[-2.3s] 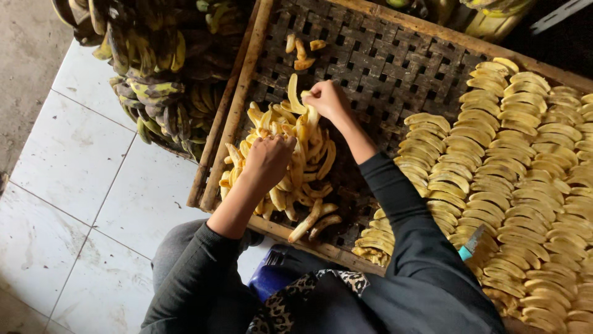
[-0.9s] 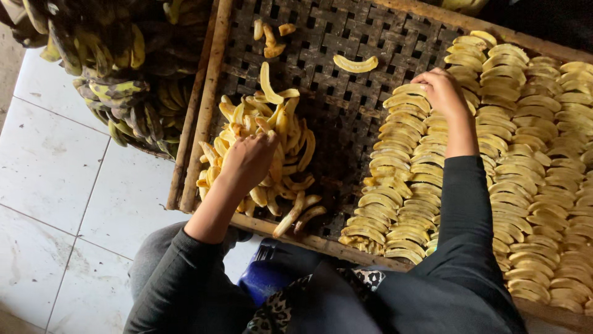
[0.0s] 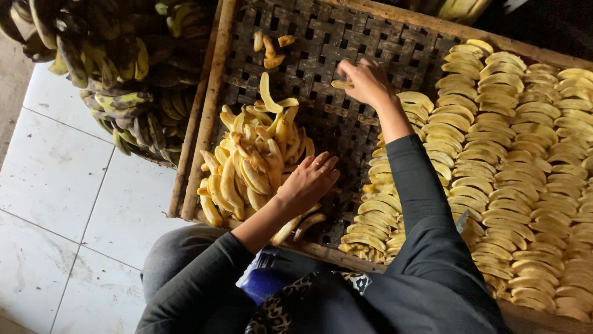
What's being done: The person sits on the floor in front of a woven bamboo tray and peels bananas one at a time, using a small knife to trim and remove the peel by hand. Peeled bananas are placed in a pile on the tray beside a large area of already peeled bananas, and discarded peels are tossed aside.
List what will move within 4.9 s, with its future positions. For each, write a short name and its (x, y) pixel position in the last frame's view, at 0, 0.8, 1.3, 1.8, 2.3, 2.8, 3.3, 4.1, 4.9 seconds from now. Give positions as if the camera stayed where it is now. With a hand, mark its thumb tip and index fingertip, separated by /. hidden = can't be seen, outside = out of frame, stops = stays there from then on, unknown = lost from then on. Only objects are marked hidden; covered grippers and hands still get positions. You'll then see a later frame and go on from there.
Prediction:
peeled banana slice: (347, 85) (416, 88) stops
peeled banana slice: hidden hidden hidden hidden hidden (279, 136) (316, 124) (418, 79) (410, 76)
browned banana slice: hidden hidden hidden hidden hidden hidden (324, 121) (415, 71) (413, 62)
left hand: (323, 185)/(333, 171) (317, 182)/(319, 175) (313, 185)/(314, 180) (311, 187)/(311, 183) (305, 200)/(315, 179) (309, 215)/(312, 196) (309, 207)/(311, 195) (304, 216)/(312, 194) (304, 205)/(307, 192)
right hand: (345, 86)/(341, 73) (425, 81)/(423, 77) (295, 82)/(297, 74) (264, 85)/(275, 72) (294, 105)/(296, 104) (275, 150)/(280, 145) (325, 120)/(323, 115) (422, 65)/(426, 64) (399, 77)/(409, 65)

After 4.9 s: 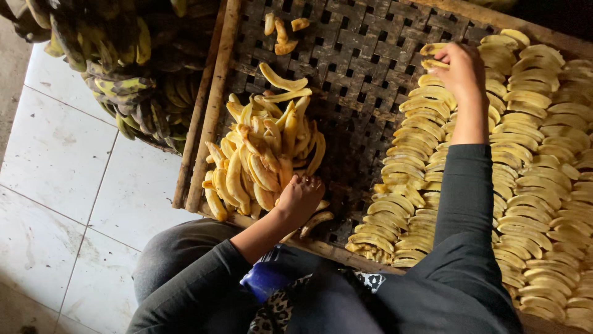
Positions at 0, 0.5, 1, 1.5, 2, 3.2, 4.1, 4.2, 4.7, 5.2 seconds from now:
long curved banana slice: (281, 81) (281, 81) (281, 81) (281, 81) (281, 81) (273, 75) (321, 54) (361, 49) (449, 44) (448, 47)
peeled banana slice: (435, 64) (451, 57) (445, 70) stops
browned banana slice: (436, 49) (436, 49) (436, 49) (438, 50) (448, 59) (454, 60) stops
right hand: (423, 64)/(435, 51) (465, 46)/(467, 41) (448, 63)/(446, 59) (434, 48)/(441, 42) (454, 45)/(451, 41) (273, 66)/(272, 63) (312, 52)/(313, 46) (363, 41)/(362, 33) (458, 31)/(456, 19) (439, 28)/(433, 18)

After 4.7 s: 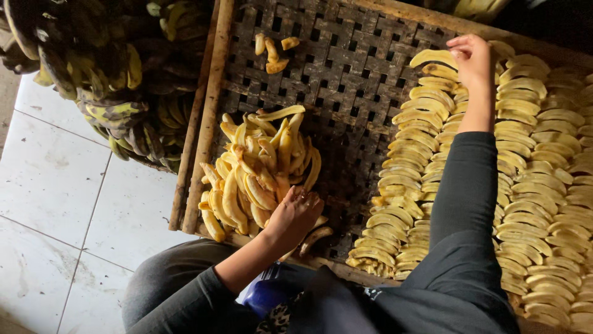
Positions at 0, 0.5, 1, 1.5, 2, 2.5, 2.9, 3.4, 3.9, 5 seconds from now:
long thin banana slice: (282, 112) (282, 112) (270, 116) (292, 108) (333, 77) (439, 48) stops
wide pale banana slice: hidden hidden hidden hidden hidden hidden (292, 128) (295, 128) (292, 118) (447, 31)
pale curved banana slice: hidden hidden hidden hidden hidden hidden hidden hidden (291, 129) (329, 88)
right hand: (443, 42)/(441, 31) (425, 40)/(419, 30) (271, 111)/(278, 99) (296, 93)/(301, 89) (343, 59)/(340, 58) (459, 38)/(454, 28) (398, 50)/(391, 54) (299, 132)/(299, 119) (296, 144)/(291, 134) (467, 19)/(464, 6)

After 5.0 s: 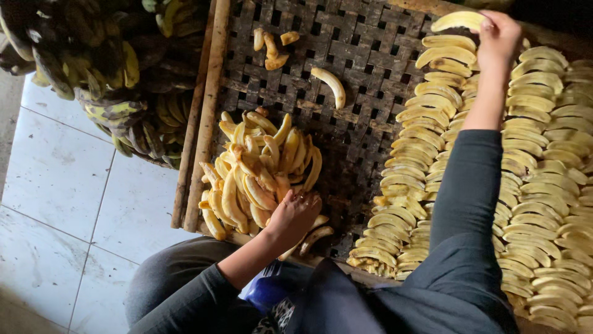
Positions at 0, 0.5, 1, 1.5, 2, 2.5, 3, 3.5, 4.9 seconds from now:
small banana chunk: (289, 38) (289, 38) (289, 38) (285, 37) (457, 12) (492, 33) (492, 33) hidden hidden
peeled banana slice: hidden hidden hidden hidden hidden (294, 242) (294, 242) (294, 242) (367, 220)
peeled banana slice: (316, 236) (316, 236) (316, 236) (316, 236) (316, 236) (316, 236) (316, 236) (316, 236) (344, 216)
left hand: (310, 215)/(315, 198) (307, 221)/(315, 202) (308, 223)/(316, 203) (309, 217)/(318, 200) (307, 222)/(317, 204) (309, 215)/(316, 197) (305, 208)/(312, 192) (309, 185)/(310, 182) (339, 207)/(339, 200)
right hand: (481, 7)/outside (480, 17)/(481, 2) (546, 24)/(551, 3) (290, 28)/(269, 9) (459, 3)/outside (519, 18)/outside (524, 28)/outside (453, 127)/(460, 127) (382, 205)/(387, 194)

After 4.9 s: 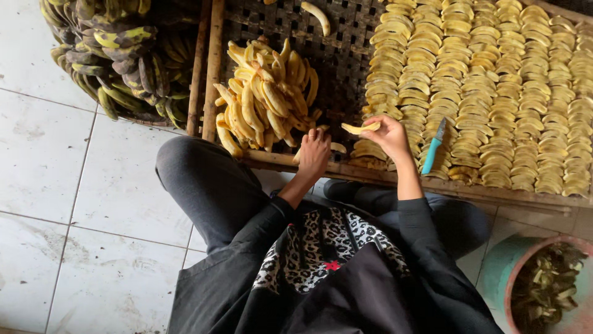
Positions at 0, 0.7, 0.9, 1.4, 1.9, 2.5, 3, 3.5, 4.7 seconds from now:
peeled banana slice: (360, 128) (344, 138) (329, 143) (331, 146) (333, 148) (333, 148) hidden hidden hidden
peeled banana slice: hidden hidden hidden (314, 132) (338, 125) (348, 127) (319, 142) (334, 145) (321, 141)
left hand: (327, 145)/(327, 138) (328, 145)/(332, 137) (308, 143)/(303, 134) (309, 150)/(299, 137) (305, 154)/(299, 144) (302, 148)/(298, 136) (308, 145)/(312, 130) (310, 143)/(314, 134) (310, 135)/(312, 131)
right hand: (364, 131)/(367, 121) (340, 132)/(333, 128) (324, 138)/(322, 134) (319, 135)/(319, 123) (334, 119)/(329, 115) (347, 126)/(343, 124) (313, 153)/(313, 137) (335, 150)/(336, 141) (316, 151)/(311, 135)

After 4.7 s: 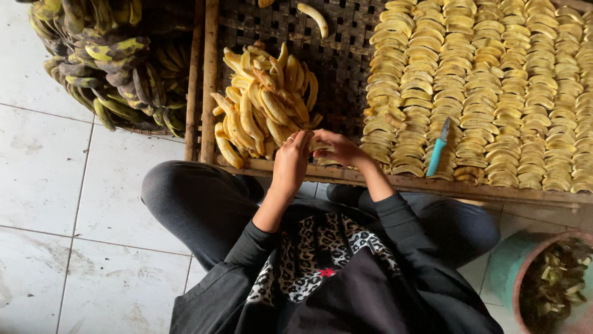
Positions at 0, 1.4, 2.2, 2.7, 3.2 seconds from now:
left hand: (308, 140)/(310, 136) (271, 115)/(277, 106) (300, 136)/(302, 129) (295, 139)/(297, 132) (302, 137)/(305, 132)
right hand: (315, 155)/(310, 139) (318, 122)/(318, 115) (316, 122)/(320, 115) (322, 122)/(326, 110) (309, 107)/(313, 98)

